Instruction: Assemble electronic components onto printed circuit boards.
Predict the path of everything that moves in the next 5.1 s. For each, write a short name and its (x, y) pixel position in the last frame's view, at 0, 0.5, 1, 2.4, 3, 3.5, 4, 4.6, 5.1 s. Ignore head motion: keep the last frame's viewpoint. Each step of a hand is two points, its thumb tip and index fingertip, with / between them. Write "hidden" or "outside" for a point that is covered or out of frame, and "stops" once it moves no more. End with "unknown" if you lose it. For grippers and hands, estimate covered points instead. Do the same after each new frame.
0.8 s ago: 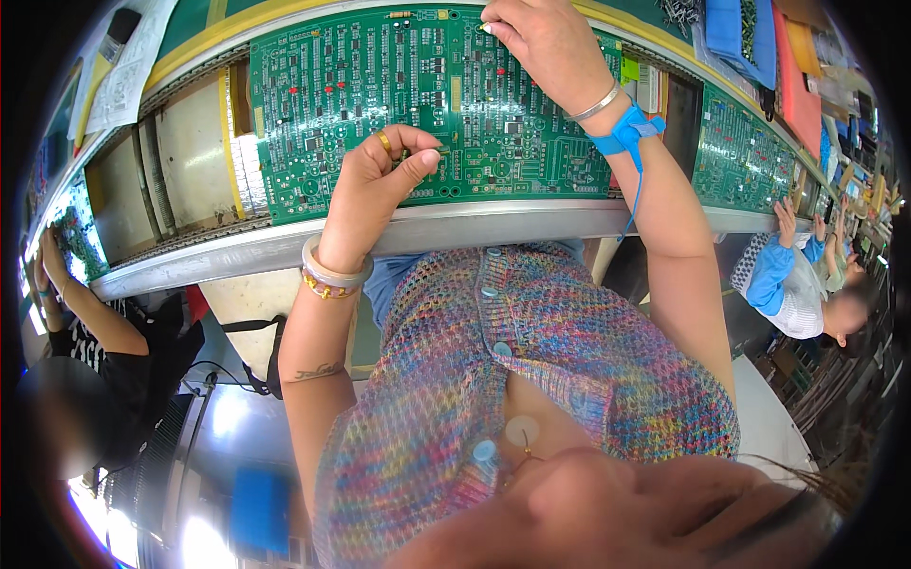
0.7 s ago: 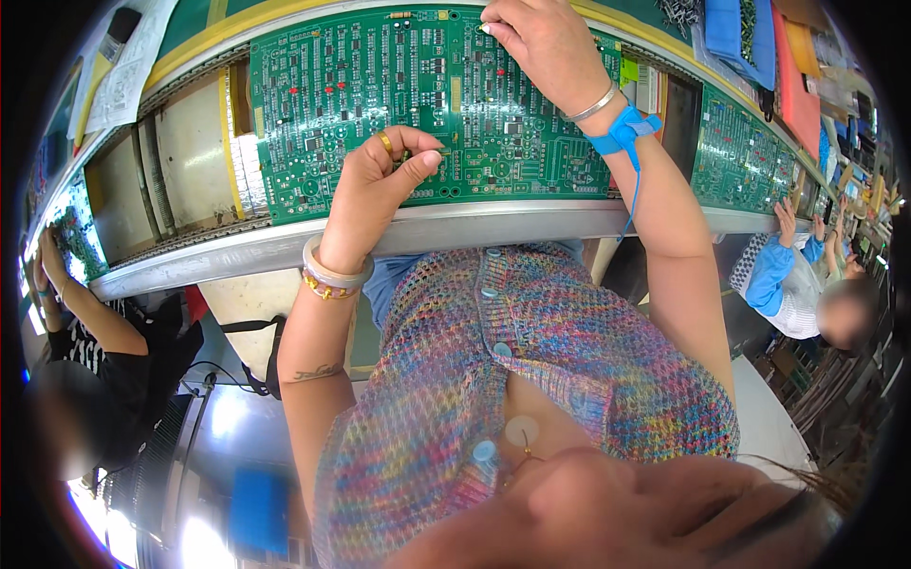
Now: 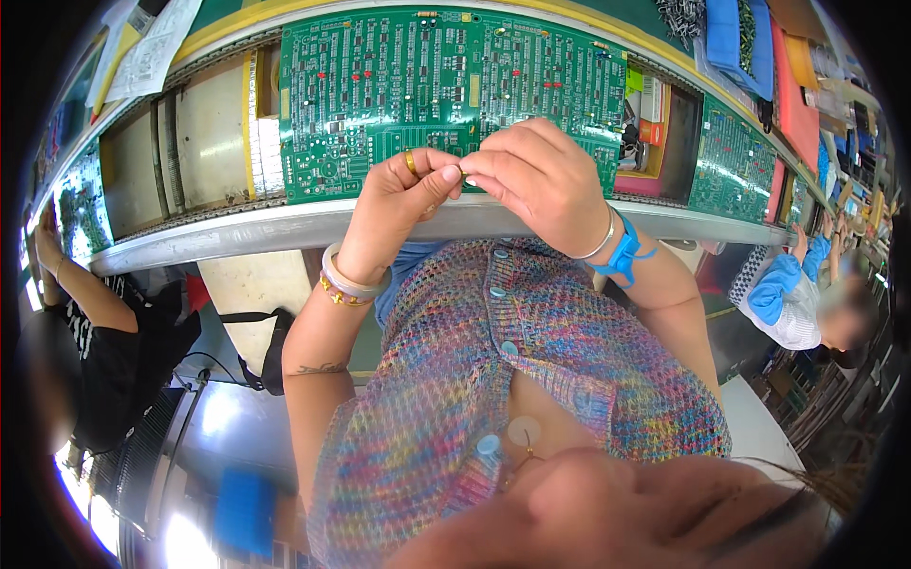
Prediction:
small yellow-green axial component: (464, 175) (468, 106) (468, 109) hidden hidden hidden hidden hidden hidden
small yellow-green axial component: hidden hidden hidden hidden (408, 241) (387, 198) (340, 14) hidden hidden
left hand: (451, 165)/(465, 165) (381, 125)/(403, 111) (403, 140)/(423, 121) (395, 254)/(407, 232) (406, 245)/(416, 205) (387, 227)/(369, 166) (343, 211)/(332, 165) (335, 210)/(330, 163) (532, 162)/(554, 145)
right hand: (479, 180)/(476, 166) (478, 112)/(476, 101) (480, 115)/(474, 103) (438, 170)/(435, 159) (447, 179)/(436, 168) (401, 185)/(394, 170) (351, 10)/(351, 1) (336, 36)/(324, 18) (567, 114)/(531, 109)

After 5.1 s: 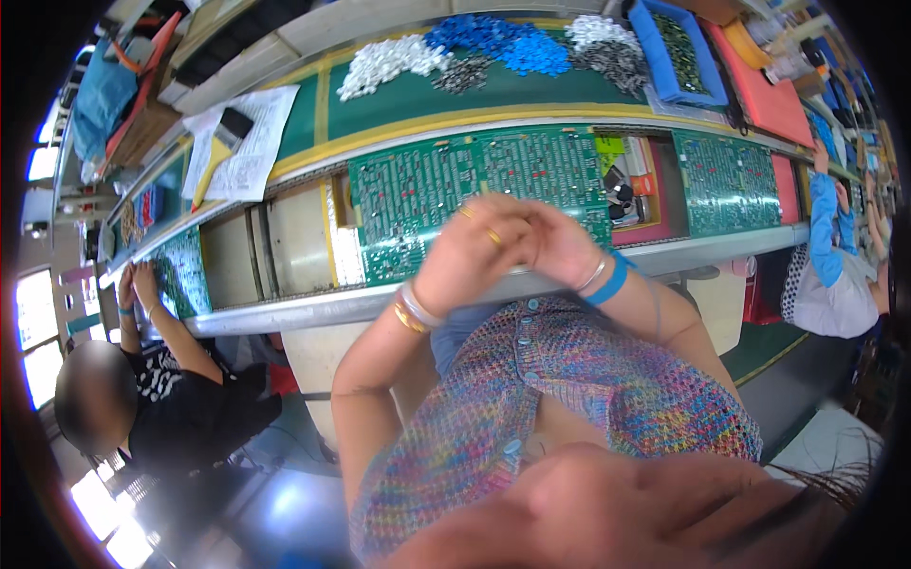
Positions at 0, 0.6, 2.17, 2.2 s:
small white plastic component: hidden (346, 108) (444, 168) (425, 155)
left hand: (509, 234)/(515, 218) (350, 115)/(350, 105) (438, 179)/(437, 164) (415, 163)/(412, 150)
right hand: (532, 195)/(505, 199) (643, 38)/(635, 32) (491, 163)/(489, 154) (493, 164)/(489, 155)

